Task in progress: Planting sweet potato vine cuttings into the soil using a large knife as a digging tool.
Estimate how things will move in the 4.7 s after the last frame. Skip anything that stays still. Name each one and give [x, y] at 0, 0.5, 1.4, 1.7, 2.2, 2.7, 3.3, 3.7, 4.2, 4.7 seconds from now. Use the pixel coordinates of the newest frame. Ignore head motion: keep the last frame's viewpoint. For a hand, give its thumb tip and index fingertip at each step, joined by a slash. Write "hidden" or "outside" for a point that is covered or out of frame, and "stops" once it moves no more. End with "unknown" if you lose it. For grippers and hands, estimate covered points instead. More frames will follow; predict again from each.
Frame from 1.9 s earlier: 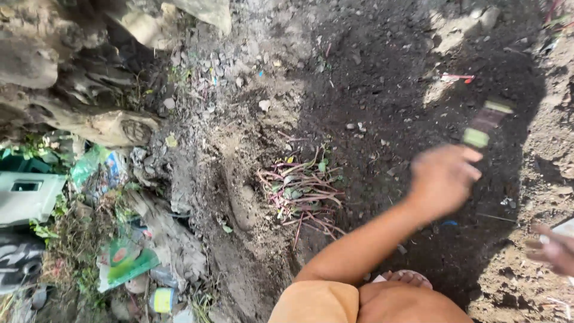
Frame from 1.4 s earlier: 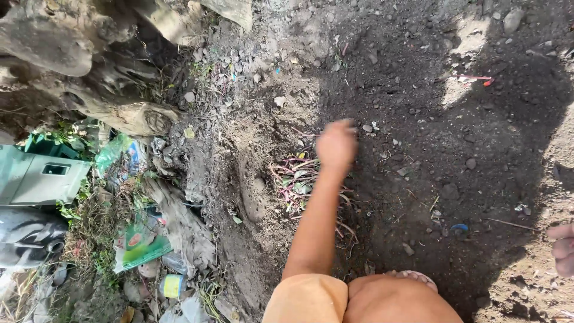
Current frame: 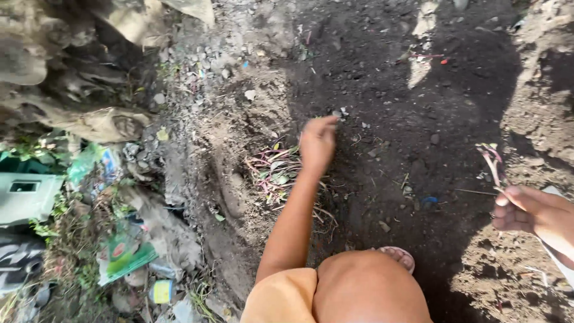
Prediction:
small bunch of short, nearly bare vine cuttings: [494, 170] [483, 172] [498, 168] [519, 166] [550, 155] [514, 181] [516, 184] [503, 180] [497, 180] [496, 178]
left hand: [331, 133]/[336, 128] [276, 152]/[284, 141] [369, 134]/[374, 140] [420, 139]/[436, 136] [460, 173]/[485, 164] [473, 182]/[494, 179] [490, 193]/[513, 176] [514, 198]/[523, 184] [507, 197]/[508, 188] [509, 188]/[504, 186]
right hand: [507, 190]/[495, 204] [496, 195]/[485, 206] [511, 187]/[490, 199] [528, 181]/[505, 189] [560, 167]/[543, 171] [541, 194]/[524, 201] [551, 203]/[528, 203] [523, 209]/[504, 213] [506, 211]/[492, 213] [542, 204]/[515, 204]

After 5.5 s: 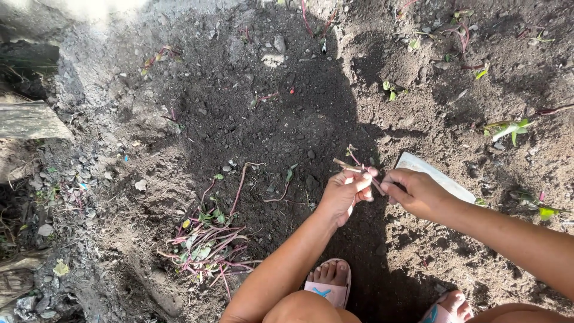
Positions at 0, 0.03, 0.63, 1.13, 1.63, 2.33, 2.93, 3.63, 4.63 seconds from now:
steel cleaver with dark handle: [441, 180] [441, 180] [441, 180] [449, 173] [402, 141] [344, 103] [377, 135] [424, 168] [430, 169]
small bunch of short, nearly bare vine cuttings: [361, 170] [361, 170] [322, 164] [326, 159] [293, 133] [317, 95] [327, 103] [311, 99] [317, 94]
left hand: [371, 174]/[370, 176] [370, 175]/[369, 176] [331, 165]/[333, 166] [332, 160]/[333, 158] [299, 131]/[297, 129] [320, 96]/[321, 94] [323, 105]/[330, 97] [293, 101]/[305, 75] [323, 119]/[307, 88]
right hand: [389, 188]/[386, 194] [394, 188]/[392, 193] [484, 248]/[497, 223] [514, 239]/[506, 213] unknown

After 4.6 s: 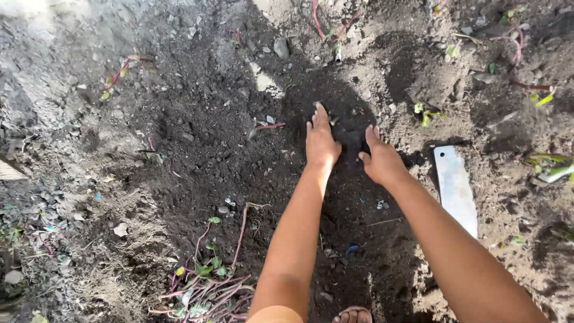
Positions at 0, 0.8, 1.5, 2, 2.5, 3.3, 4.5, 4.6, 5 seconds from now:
steel cleaver with dark handle: [457, 196] [457, 196] [459, 202] [418, 205] [416, 145] [401, 179] [347, 173] [361, 197] [456, 231]
left hand: [337, 144]/[317, 107] [343, 217]/[346, 203] [382, 225]/[381, 191] [339, 219]/[345, 185] [335, 226]/[344, 189] [337, 225]/[346, 185] [332, 225]/[339, 209] [336, 227]/[337, 211] [380, 226]/[373, 187]
right hand: [361, 158]/[367, 130] [363, 227]/[356, 216] [443, 281]/[467, 262] [439, 273]/[450, 240] [437, 210]/[445, 182] [421, 233]/[424, 205] [374, 244]/[370, 215] [405, 272]/[395, 234] [484, 285]/[480, 244]

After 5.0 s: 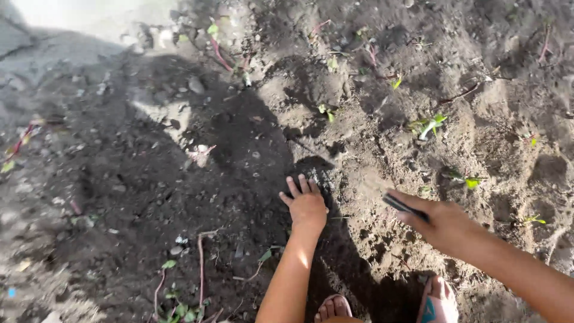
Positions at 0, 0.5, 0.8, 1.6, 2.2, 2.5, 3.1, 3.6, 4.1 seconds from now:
steel cleaver with dark handle: [381, 193] [372, 146] [394, 172] [370, 98] [364, 78] [318, 107] [315, 101] [289, 107] [268, 106]
left hand: [326, 211]/[311, 181] [301, 213]/[311, 179] [301, 210]/[311, 179] [337, 224]/[314, 172] stops
right hand: [405, 217]/[394, 190] [405, 179]/[399, 159] [437, 202]/[417, 183] [412, 128]/[403, 105] [414, 101]/[411, 94] [344, 126]/[350, 123] [344, 127]/[354, 124] [328, 109]/[325, 105] [307, 116]/[310, 109]

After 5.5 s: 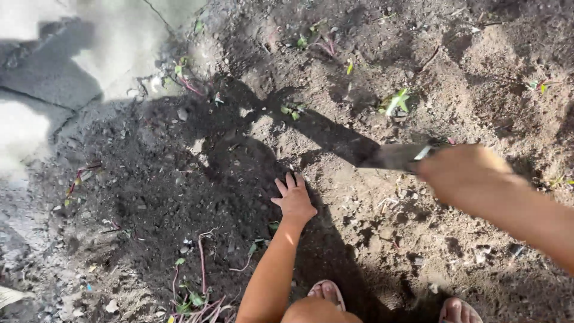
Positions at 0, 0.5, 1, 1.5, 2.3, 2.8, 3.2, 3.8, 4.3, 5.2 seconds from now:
steel cleaver with dark handle: [399, 158] [354, 143] [358, 156] [408, 184] [384, 191] [375, 220] [374, 236] stops
small bunch of leafy purple vine cuttings: hidden hidden hidden hidden hidden [261, 279] [288, 261] [246, 259] [253, 254] [268, 257]
left hand: [316, 213]/[297, 176] [356, 257]/[335, 222] [319, 267]/[295, 240] [300, 273]/[307, 260] [278, 287]/[277, 278] [257, 273]/[250, 273] [276, 261]/[270, 250] [229, 269]/[216, 263] [242, 293]/[249, 291] [192, 275]/[189, 269]
right hand: [453, 192]/[434, 176] [324, 148]/[324, 146] [348, 141]/[344, 140] [469, 221]/[441, 197] [443, 230]/[429, 200] [419, 248]/[411, 223] [357, 232]/[347, 220] [269, 274]/[267, 273] [269, 263]/[256, 254] [295, 261]/[285, 251]

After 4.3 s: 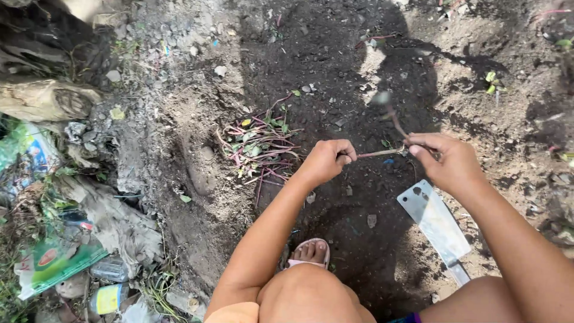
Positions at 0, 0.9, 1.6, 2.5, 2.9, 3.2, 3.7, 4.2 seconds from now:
steel cleaver with dark handle: [438, 227] [438, 227] [438, 227] [438, 227] [438, 227] [432, 231] outside outside
small bunch of leafy purple vine cuttings: [399, 139] [422, 150] [416, 164] [422, 162] [451, 97] [449, 108] [405, 125] [431, 135]
left hand: [343, 158]/[353, 161] [297, 116]/[295, 111] [425, 176]/[423, 163] [434, 175]/[438, 170] [452, 127]/[445, 121] [471, 109]/[468, 110] [416, 126]/[415, 123] [443, 147]/[443, 143]
right hand: [414, 155]/[407, 141] [446, 171]/[438, 159] [450, 173]/[440, 164] [462, 204]/[451, 191] [460, 281]/[461, 265] [460, 294]/[455, 273] outside outside

